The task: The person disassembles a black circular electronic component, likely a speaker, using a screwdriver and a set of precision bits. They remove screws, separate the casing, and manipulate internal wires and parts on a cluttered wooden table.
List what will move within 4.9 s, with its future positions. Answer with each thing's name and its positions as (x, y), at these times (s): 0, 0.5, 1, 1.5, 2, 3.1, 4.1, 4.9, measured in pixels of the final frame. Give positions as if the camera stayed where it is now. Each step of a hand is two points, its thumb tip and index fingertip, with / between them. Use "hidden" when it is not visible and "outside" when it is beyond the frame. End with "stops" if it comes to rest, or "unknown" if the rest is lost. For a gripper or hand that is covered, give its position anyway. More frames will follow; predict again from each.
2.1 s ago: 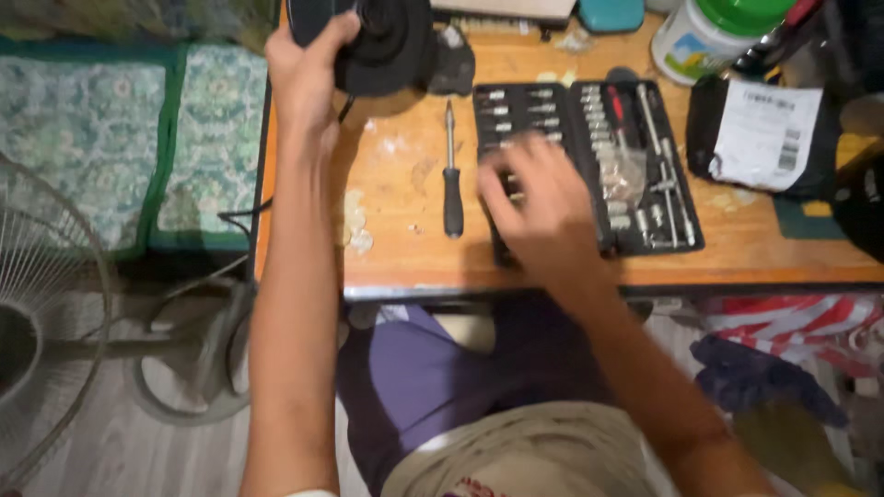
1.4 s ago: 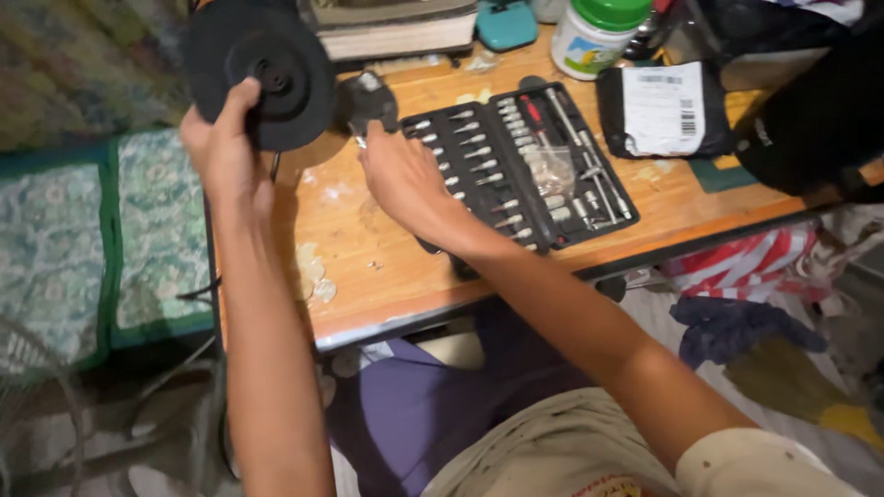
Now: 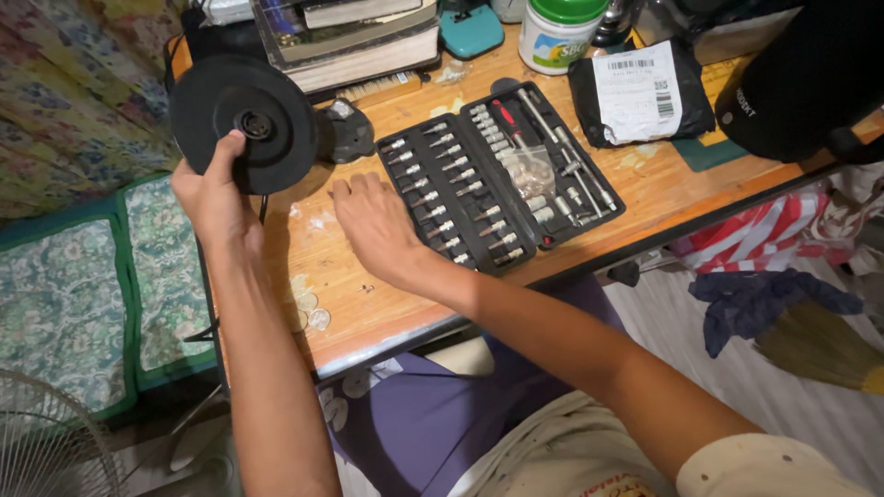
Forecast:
round black kettle base with cord: (246, 124) (247, 138) (260, 140) (285, 140) (303, 183) (285, 204) (261, 206) (289, 156)
silver socket extension bar: (536, 115) (530, 99) (524, 83) (516, 64) (486, 122) hidden hidden hidden
left hand: (236, 133)/(225, 118) (242, 146)/(228, 137) (255, 147)/(240, 134) (272, 148)/(266, 135) (286, 181)/(265, 172) (222, 189)/(204, 194) (232, 235)/(219, 237) (206, 156)/(198, 157)
right hand: (351, 208)/(344, 194) (511, 99)/(537, 90) (510, 91)/(523, 89) (535, 13)/(532, 29) (501, 79)/(502, 78) (403, 101)/(389, 102) (286, 264)/(270, 198) (238, 112)/(258, 111)

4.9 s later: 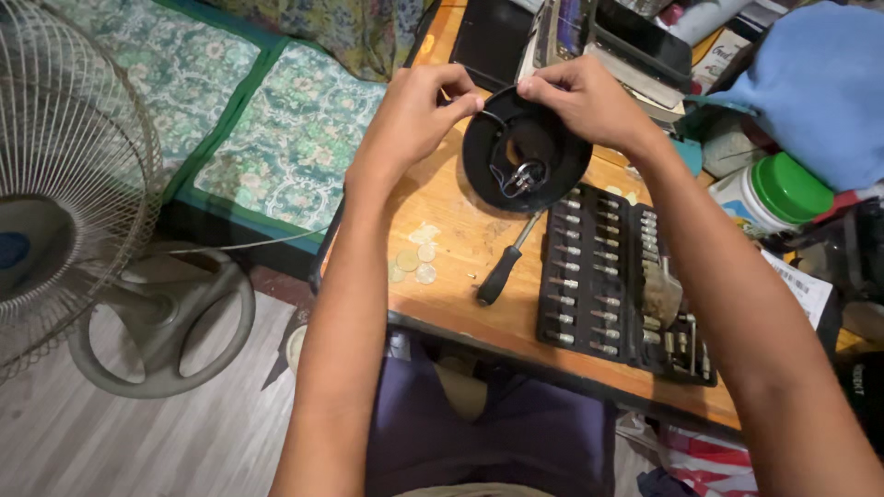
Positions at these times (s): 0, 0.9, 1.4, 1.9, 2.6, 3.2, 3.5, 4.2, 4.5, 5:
round black kettle base with cord: (526, 149) (535, 138) (554, 137) (570, 131) (564, 148) (570, 153) (566, 161) stops
silver socket extension bar: hidden (645, 129) (611, 161) hidden hidden hidden hidden hidden hidden hidden
left hand: (481, 100)/(469, 95) (511, 146)/(493, 104) (535, 141)/(512, 107) (544, 139)/(523, 108) (553, 155)/(533, 103) (555, 169)/(545, 109) (555, 163)/(552, 113) (547, 162)/(536, 130) (552, 171)/(548, 133) (556, 162)/(556, 119)
right hand: (523, 86)/(526, 95) (602, 111)/(626, 114) (576, 154)/(588, 149) (579, 132)/(638, 99) (576, 174)/(577, 141) (582, 172)/(584, 145) (577, 170)/(577, 143) (572, 179)/(581, 133) (573, 182)/(578, 134) (576, 176)/(580, 136)

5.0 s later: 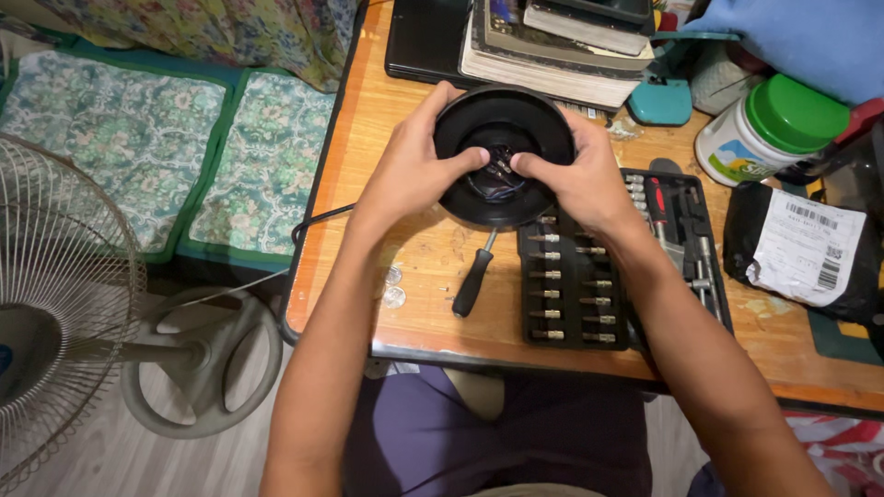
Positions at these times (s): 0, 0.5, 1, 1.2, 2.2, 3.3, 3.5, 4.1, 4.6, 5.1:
round black kettle base with cord: (503, 156) (446, 173) (472, 166) (491, 170) (475, 132) (488, 161) (487, 163) (481, 161) (518, 143) (497, 143)
silver socket extension bar: hidden hidden (575, 139) (602, 150) (693, 185) (682, 189) (674, 184) (659, 187) (582, 239) (559, 236)
left hand: (487, 156)/(477, 110) (405, 111)/(408, 90) (431, 174)/(460, 122) (488, 227)/(490, 127) (460, 143)/(452, 123) (484, 183)/(483, 147) (486, 195)/(478, 145) (487, 197)/(460, 148) (531, 218)/(517, 155) (524, 233)/(520, 163)
right hand: (515, 163)/(512, 118) (493, 203)/(472, 166) (510, 187)/(499, 164) (538, 175)/(521, 150) (715, 140)/(711, 120) (665, 176)/(665, 171) (658, 176)/(656, 171) (648, 178)/(646, 170) (553, 171)/(538, 170) (552, 174)/(549, 164)

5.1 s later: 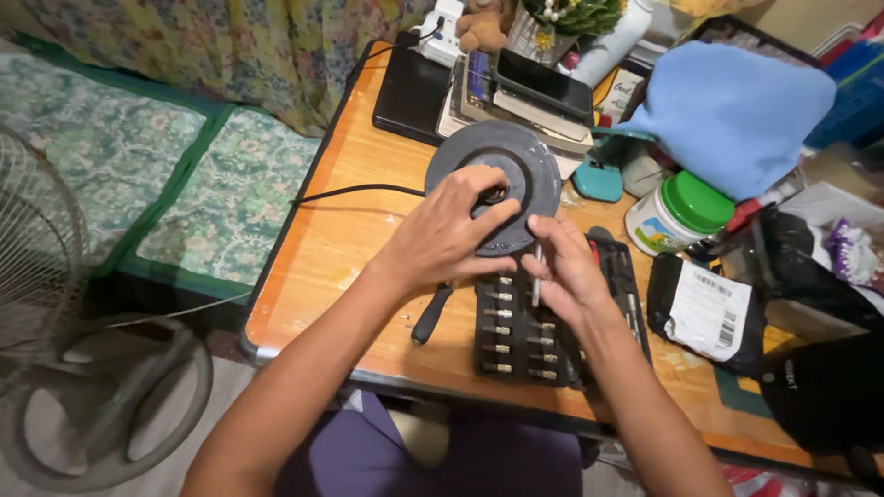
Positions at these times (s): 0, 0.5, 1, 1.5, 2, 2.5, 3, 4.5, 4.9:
round black kettle base with cord: (493, 186) (512, 198) (490, 186) (460, 206) (436, 217) (428, 218) (425, 214) stops
silver socket extension bar: (537, 273) (543, 277) (552, 232) (615, 244) (631, 260) (631, 246) (636, 231) (589, 264) (532, 305)
left hand: (512, 263)/(516, 201) (502, 225)/(500, 181) (480, 189)/(471, 163) (469, 199)/(454, 177) (451, 223)/(444, 188) (442, 220)/(443, 197) (437, 214)/(434, 194) (434, 216)/(428, 203) (438, 212)/(435, 203)
right hand: (535, 220)/(533, 211) (544, 231)/(541, 225) (551, 207)/(538, 209) (597, 235)/(586, 229) (626, 223)/(617, 208) (624, 226)/(615, 207) (641, 216)/(632, 213) (579, 266)/(572, 262) (532, 317)/(524, 303)

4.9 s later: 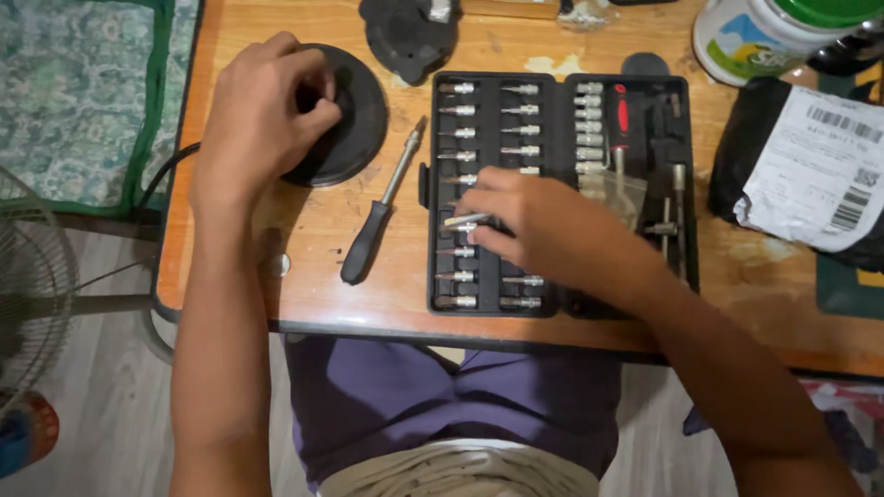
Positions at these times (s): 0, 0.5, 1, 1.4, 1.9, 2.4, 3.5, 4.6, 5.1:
silver socket extension bar: (474, 220) (444, 233) (436, 210) (492, 154) (452, 122) (423, 87) (444, 140) (455, 134) (449, 143)
silver screwdriver bit socket: (463, 228) hidden hidden hidden hidden (411, 98) (400, 118) (416, 112) (417, 124)
left hand: (329, 104)/(317, 93) (321, 108)/(307, 100) (316, 109)/(303, 100) (300, 114)/(285, 106) (301, 133)/(303, 91) (340, 100)/(351, 86) (395, 126)/(405, 108) (407, 120)/(420, 108) (411, 131)/(426, 121)
right hand: (471, 239)/(466, 216) (437, 246)/(452, 232) (446, 220)/(452, 211) (477, 160)/(487, 143) (433, 138)/(438, 123) (426, 109)/(404, 89) (447, 153)/(446, 130) (448, 143)/(451, 121) (451, 156)/(460, 147)

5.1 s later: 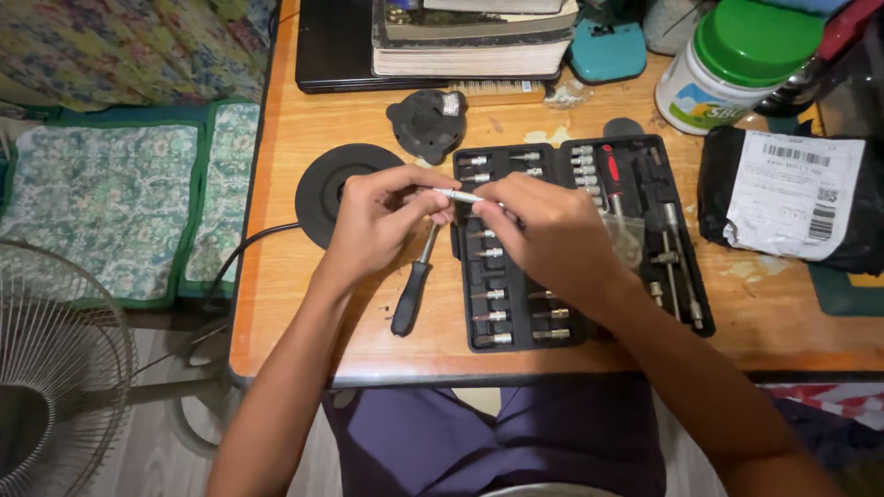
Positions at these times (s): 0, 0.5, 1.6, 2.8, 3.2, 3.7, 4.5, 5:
round black kettle base with cord: (352, 197) (352, 197) (352, 197) (353, 195) (363, 195) (375, 208) (378, 211) (366, 217)
silver socket extension bar: (477, 200) (486, 204) (471, 189) (494, 185) (480, 191) (448, 189) (379, 158) (354, 164)
silver screwdriver bit socket: (443, 192) (446, 195) (432, 183) (447, 178) (446, 185) (427, 180) (357, 149) (330, 169)
left hand: (442, 196)/(453, 187) (435, 199)/(448, 191) (422, 188)/(425, 171) (351, 214)/(330, 143) (350, 215)/(307, 160) (355, 226)/(315, 176) (287, 204)/(281, 195) (289, 266)/(275, 255)
right hand: (479, 210)/(485, 202) (484, 209)/(488, 203) (473, 192)/(479, 183) (489, 193)/(496, 179) (469, 203)/(472, 187) (431, 217)/(435, 195) (362, 199)/(385, 162) (362, 205)/(363, 160)

